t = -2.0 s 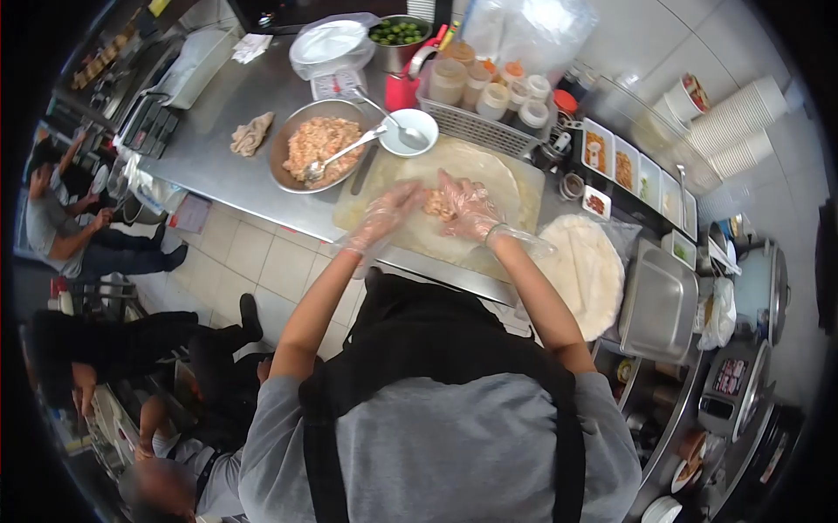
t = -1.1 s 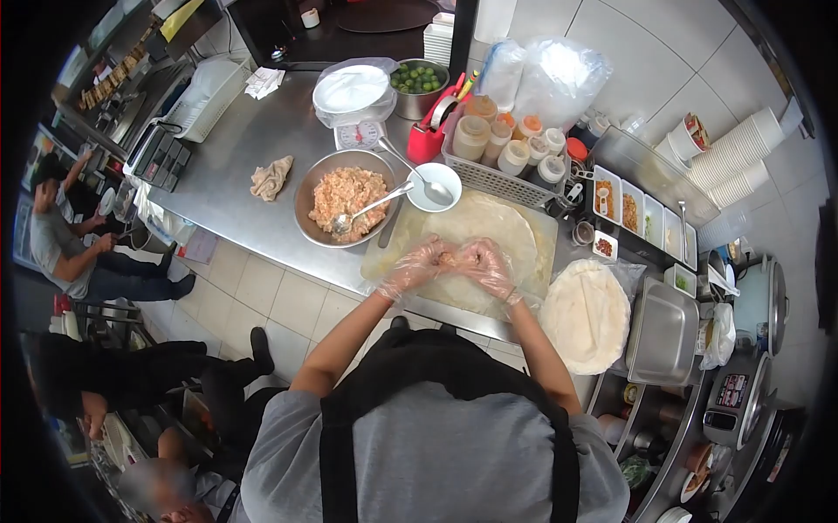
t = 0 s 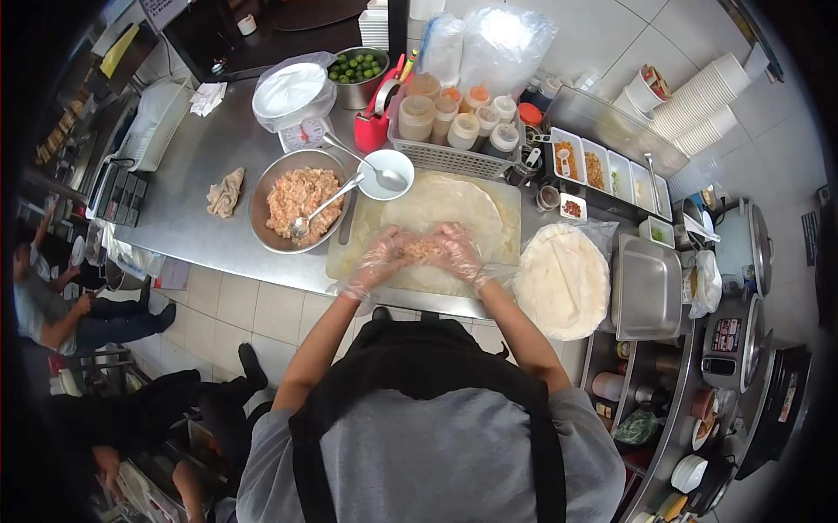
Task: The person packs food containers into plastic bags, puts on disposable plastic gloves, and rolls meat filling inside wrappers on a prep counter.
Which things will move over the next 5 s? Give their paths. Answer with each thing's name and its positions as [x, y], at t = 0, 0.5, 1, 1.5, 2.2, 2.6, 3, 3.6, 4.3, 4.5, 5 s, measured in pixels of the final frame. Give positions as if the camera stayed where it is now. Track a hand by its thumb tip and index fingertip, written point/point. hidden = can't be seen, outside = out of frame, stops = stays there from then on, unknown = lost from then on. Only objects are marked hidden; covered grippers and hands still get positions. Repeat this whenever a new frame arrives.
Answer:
portion of meat filling: [418, 248] [435, 245] [427, 245] [442, 245] [422, 246] [426, 244] [431, 244] [443, 244] [446, 244] [445, 242] [423, 242]
left hand: [412, 261]/[416, 240] [420, 259]/[421, 232] [422, 253]/[422, 234] [427, 256]/[428, 226] [411, 257]/[416, 239] [410, 258]/[417, 241] [413, 258]/[417, 239] [418, 259]/[420, 240] [428, 260]/[428, 237] [431, 257]/[430, 239] [411, 255]/[417, 237]
right hand: [426, 259]/[426, 240] [447, 255]/[446, 235] [438, 252]/[436, 239] [458, 248]/[454, 231] [436, 254]/[437, 238] [448, 252]/[443, 235] [455, 249]/[456, 229] [462, 255]/[459, 232] [473, 246]/[475, 234] [461, 252]/[459, 235] [430, 251]/[435, 235]

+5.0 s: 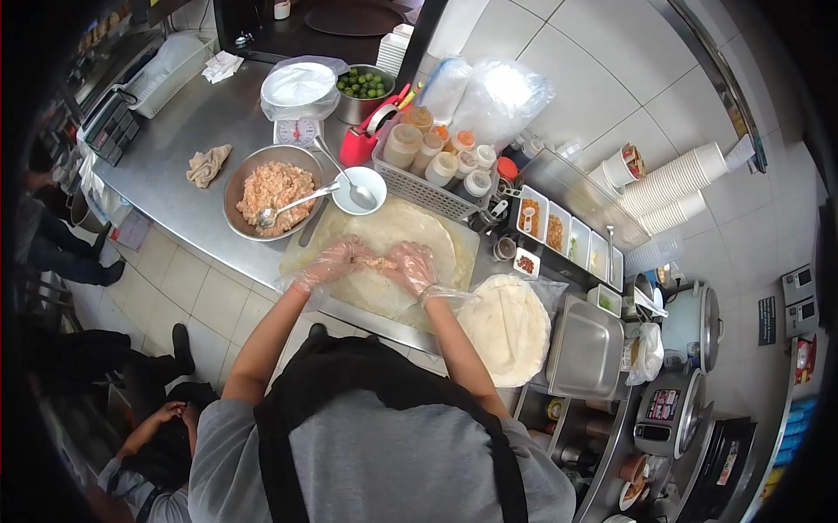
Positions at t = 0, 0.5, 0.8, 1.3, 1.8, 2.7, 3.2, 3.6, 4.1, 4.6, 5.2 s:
portion of meat filling: [378, 263] [389, 266] [390, 266] [398, 268] [402, 269] [368, 262] [368, 262] [368, 262] [368, 262] [368, 262] [396, 268]
left hand: [364, 272]/[374, 256] [362, 273]/[370, 253] [364, 271]/[371, 241] [356, 261]/[364, 231] [356, 258]/[363, 231] [350, 242]/[356, 230] [349, 247]/[353, 237] [348, 247]/[356, 238] [347, 248]/[357, 237] [351, 243]/[357, 236] [358, 265]/[360, 255]
right hand: [383, 273]/[391, 259] [408, 281]/[414, 261] [420, 284]/[423, 264] [432, 286]/[437, 268] [441, 283]/[448, 271] [449, 240]/[449, 229] [257, 172]/[260, 173] [271, 179]/[264, 158] [267, 179]/[270, 175] [292, 168]/[285, 156] [442, 277]/[442, 275]

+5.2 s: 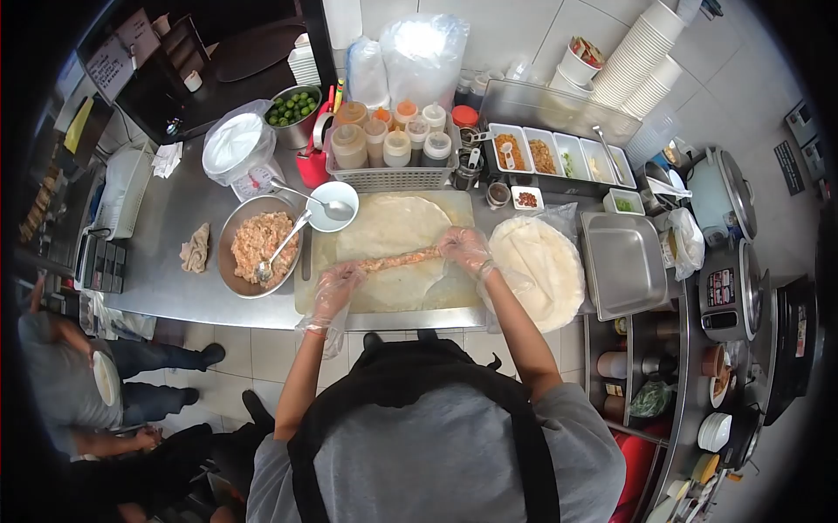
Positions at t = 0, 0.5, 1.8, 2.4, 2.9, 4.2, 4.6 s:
thin round spring roll wrapper: [397, 251] [394, 247] [402, 226] [399, 224] [402, 234] stops
left hand: [360, 275]/[359, 264] [425, 296]/[418, 280] [371, 237]/[369, 229] [385, 230]/[387, 214] [403, 213]/[402, 211] stops
right hand: [446, 250]/[444, 247] [436, 265]/[433, 239] [442, 226]/[437, 210] [413, 254]/[403, 240] [418, 250]/[414, 234] [389, 262]/[384, 243] [377, 266]/[371, 247]

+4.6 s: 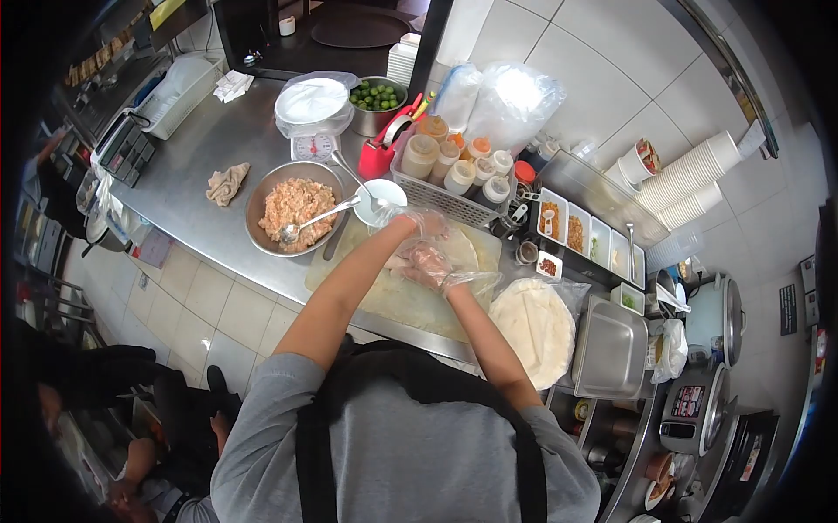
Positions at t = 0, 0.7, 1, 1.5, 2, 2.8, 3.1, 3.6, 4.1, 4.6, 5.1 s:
left hand: [445, 236]/[443, 234] [410, 280]/[418, 261] [414, 279]/[424, 261] [419, 284]/[437, 269] [414, 285]/[429, 270] [405, 278]/[393, 262] [416, 286]/[415, 270] [401, 283]/[402, 266] [394, 288]/[400, 274] [386, 289]/[392, 271] [394, 290]/[402, 272]
right hand: [401, 275]/[401, 256] [436, 282]/[434, 267] [445, 282]/[442, 265] [454, 291]/[454, 278] [440, 288]/[441, 274] [398, 277]/[404, 266] [423, 284]/[429, 271] [405, 281]/[415, 266] [436, 297]/[438, 284] [412, 291]/[418, 279] [402, 289]/[408, 274]

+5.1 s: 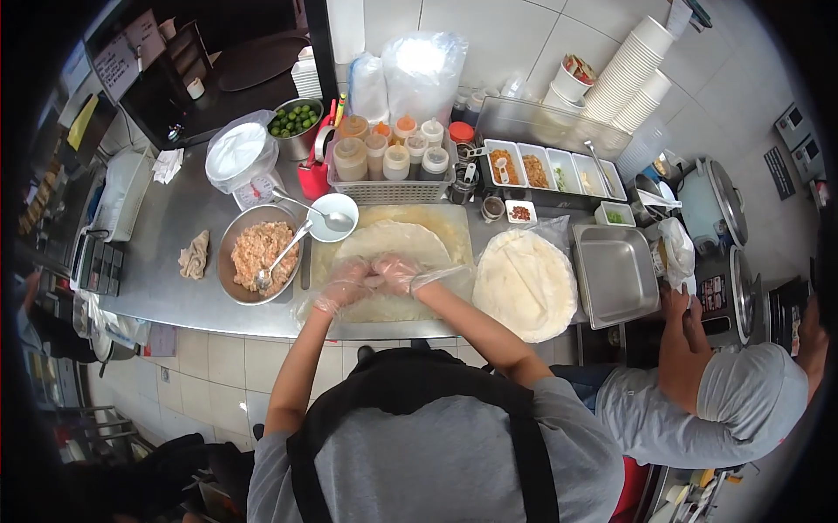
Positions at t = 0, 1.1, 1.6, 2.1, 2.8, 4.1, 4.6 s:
left hand: [374, 294]/[376, 274] [366, 280]/[362, 268] [379, 286]/[377, 266] [406, 282]/[408, 262] [425, 279]/[430, 259] [422, 283]/[428, 263] [419, 278]/[428, 249]
right hand: [382, 289]/[384, 273] [419, 265]/[419, 260] [368, 244]/[354, 221] [351, 218]/[344, 206] [441, 260]/[436, 255] [454, 267]/[452, 260] [438, 247]/[434, 246]

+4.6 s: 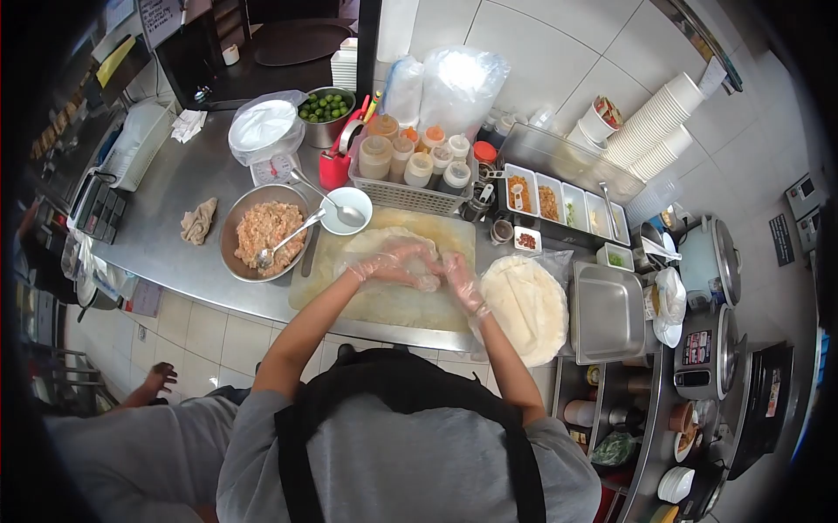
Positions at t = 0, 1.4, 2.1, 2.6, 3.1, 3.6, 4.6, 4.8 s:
left hand: [422, 286]/[435, 260] [358, 185]/[347, 156] [343, 237]/[341, 235] [348, 273]/[347, 263] [348, 267]/[352, 263] [342, 282]/[353, 264] [325, 271]/[337, 266] [355, 283]/[348, 261]
right hand: [446, 260]/[441, 258] [382, 279]/[380, 263] [431, 292]/[435, 279] [432, 293]/[433, 278] [432, 291]/[433, 278] [431, 291]/[434, 279] [363, 283]/[356, 268] [362, 282]/[359, 274]

